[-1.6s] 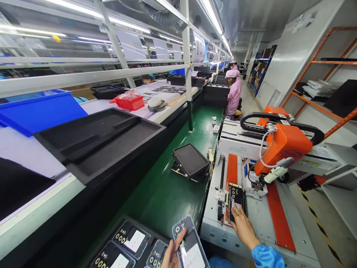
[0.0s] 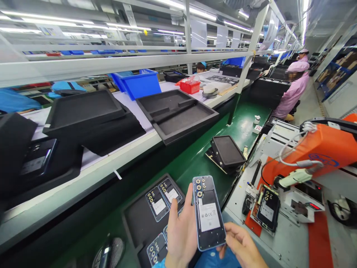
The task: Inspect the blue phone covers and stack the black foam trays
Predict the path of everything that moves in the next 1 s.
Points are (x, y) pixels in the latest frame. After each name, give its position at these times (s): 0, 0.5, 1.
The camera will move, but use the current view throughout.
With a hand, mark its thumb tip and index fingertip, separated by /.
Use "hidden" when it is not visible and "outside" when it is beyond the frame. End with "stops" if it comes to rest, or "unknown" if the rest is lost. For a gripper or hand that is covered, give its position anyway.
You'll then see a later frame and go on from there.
blue phone cover: (208, 212) (209, 222) (210, 222)
left hand: (179, 196)/(195, 182) (173, 228)/(195, 193) (176, 220)/(196, 191)
right hand: (226, 236)/(216, 238) (222, 237)/(215, 244) (221, 230)/(222, 247)

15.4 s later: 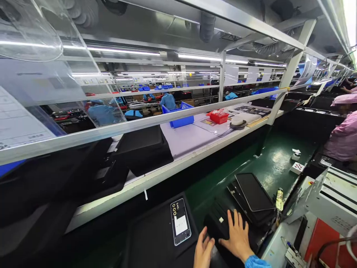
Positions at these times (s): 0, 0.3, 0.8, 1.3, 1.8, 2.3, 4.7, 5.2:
thick stack of black foam trays: (221, 227) (221, 230) (223, 232) (220, 226) (222, 217) (219, 227) (221, 227) (237, 205)
right hand: (226, 238)/(229, 211) (225, 230)/(226, 214) (231, 226)/(226, 214) (222, 254)/(225, 218) (232, 241)/(242, 215) (229, 260)/(238, 229) unknown

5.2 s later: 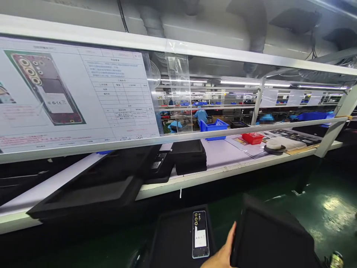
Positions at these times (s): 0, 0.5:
thick stack of black foam trays: (272, 238) (259, 183)
left hand: outside/(236, 223) (203, 186)/(198, 174)

